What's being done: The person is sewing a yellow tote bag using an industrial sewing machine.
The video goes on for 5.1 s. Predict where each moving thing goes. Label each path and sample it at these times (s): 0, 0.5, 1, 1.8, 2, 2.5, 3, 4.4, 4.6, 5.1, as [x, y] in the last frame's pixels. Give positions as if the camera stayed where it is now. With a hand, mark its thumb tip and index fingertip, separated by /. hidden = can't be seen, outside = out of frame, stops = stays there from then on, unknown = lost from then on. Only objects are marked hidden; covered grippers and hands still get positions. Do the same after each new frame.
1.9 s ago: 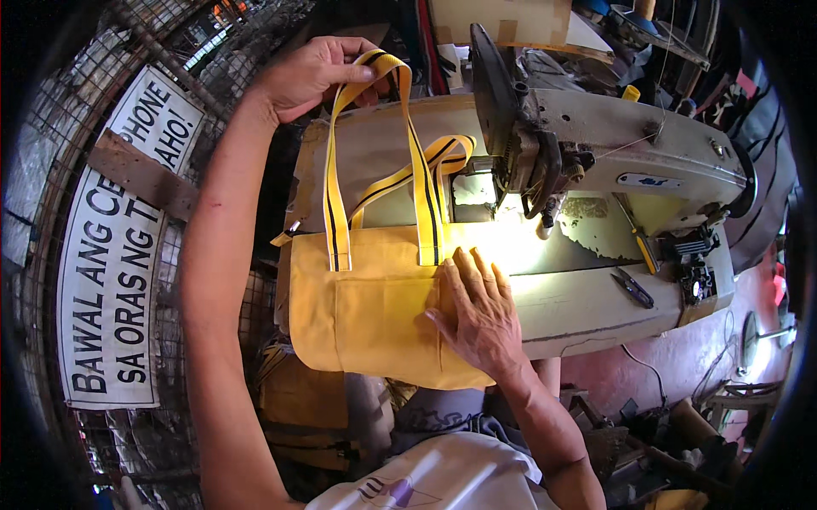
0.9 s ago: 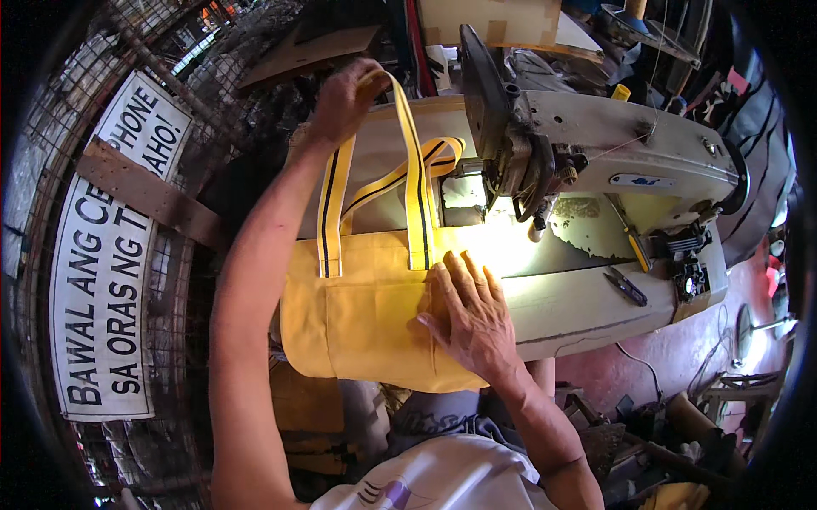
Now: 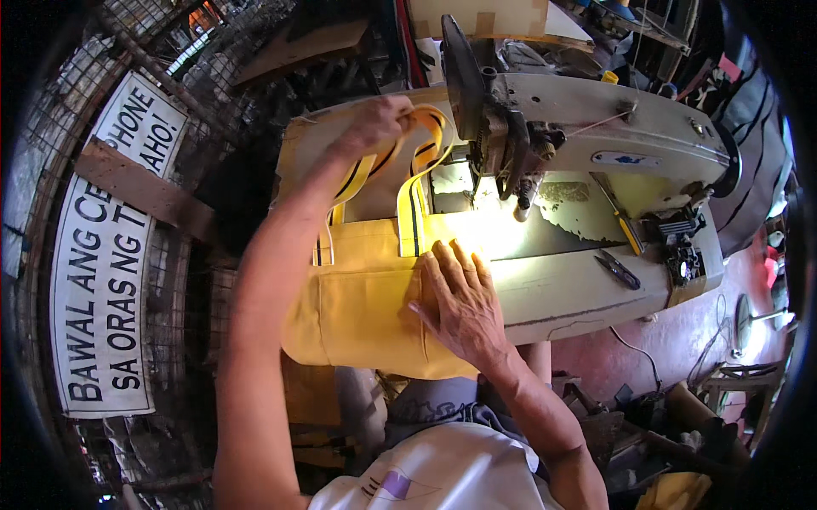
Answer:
yellow tote bag with striped handles: [377, 296] [297, 430] outside outside outside outside outside [284, 466] [295, 309] [310, 212]
left hand: [413, 124]/[411, 116] [68, 95]/[79, 50] unknown
right hand: [419, 307]/[434, 257] [442, 349]/[441, 302] unknown

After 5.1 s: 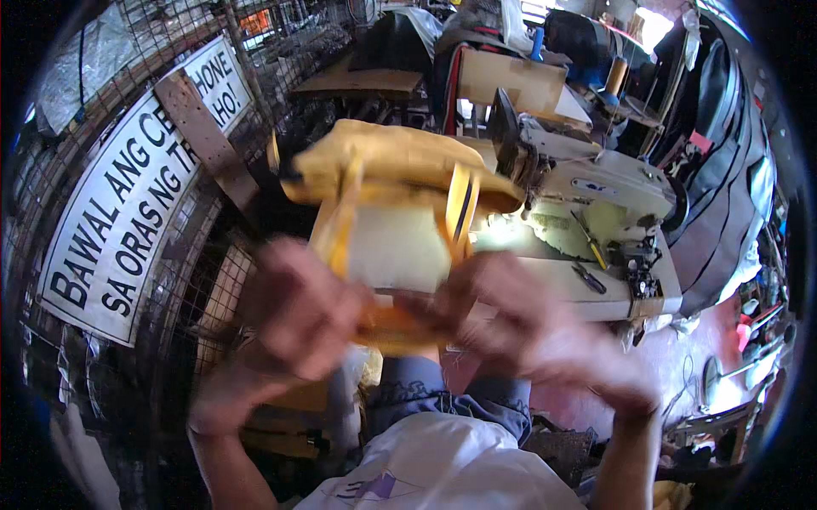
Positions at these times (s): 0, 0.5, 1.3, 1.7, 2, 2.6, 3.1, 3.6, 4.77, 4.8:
yellow tote bag with striped handles: [398, 166] [389, 201] [395, 227] [386, 211] [393, 212] [388, 225] [391, 227] stops
left hand: [345, 297]/[359, 274] [354, 216]/[345, 184] [371, 167]/[352, 147] [319, 175]/[315, 166] [301, 291]/[299, 269] [322, 328]/[324, 316] [320, 329]/[321, 320] [315, 327]/[312, 317] [334, 319]/[324, 323] [335, 320]/[325, 325]
right hand: [449, 340]/[424, 293] [429, 208]/[440, 163] [415, 167]/[432, 145] [408, 182]/[414, 161] [346, 342]/[329, 322] [334, 344]/[339, 315] [339, 335]/[341, 326] [397, 322]/[409, 301] [380, 307]/[381, 296] [381, 306]/[382, 294]

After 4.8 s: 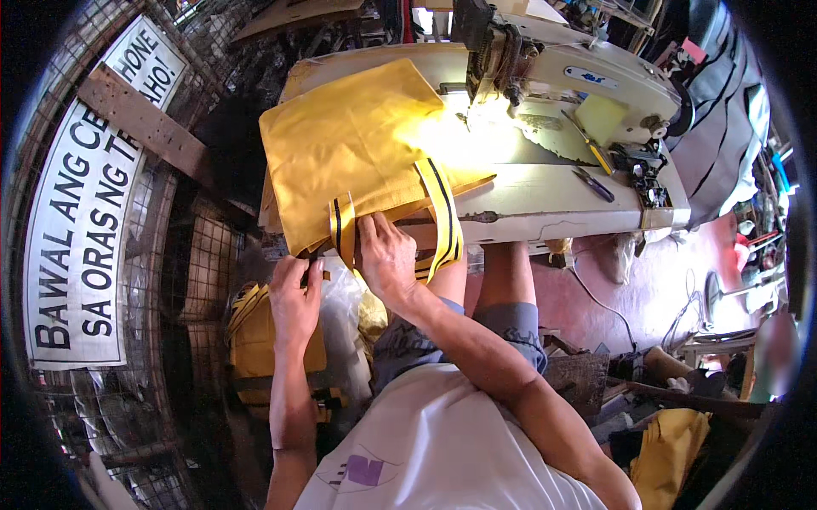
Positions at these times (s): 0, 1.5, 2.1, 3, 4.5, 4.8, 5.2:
yellow tote bag with striped handles: [366, 153] [371, 167] stops
left hand: [318, 263]/[308, 270] [341, 298]/[326, 281] [362, 284]/[351, 273] [370, 286]/[362, 279] [368, 283]/[365, 280] [380, 290]/[378, 284] [351, 290]/[345, 284]
right hand: [368, 238]/[367, 224] [373, 308]/[375, 294] [392, 296]/[398, 288] [388, 287]/[385, 274] [376, 267]/[381, 260] [373, 255]/[395, 263] [366, 269]/[387, 266]

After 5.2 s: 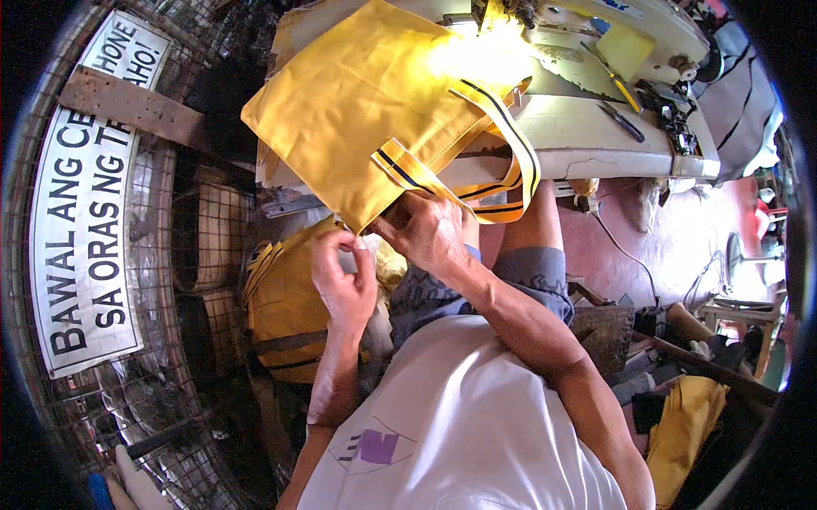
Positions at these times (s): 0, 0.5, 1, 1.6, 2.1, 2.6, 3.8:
yellow tote bag with striped handles: [377, 105] [375, 89] [373, 87] [372, 97] stops
left hand: [359, 243]/[351, 237] [319, 188]/[355, 182] [339, 199]/[339, 201] [370, 228]/[363, 234] [378, 171]/[351, 126] [397, 208]/[358, 135] [286, 190]/[285, 159]
right hand: [373, 219]/[397, 213] [383, 229]/[377, 195] [373, 203]/[356, 189] [390, 220]/[389, 207] [488, 112]/[491, 61] [582, 88]/[574, 80] [548, 141]/[549, 129]

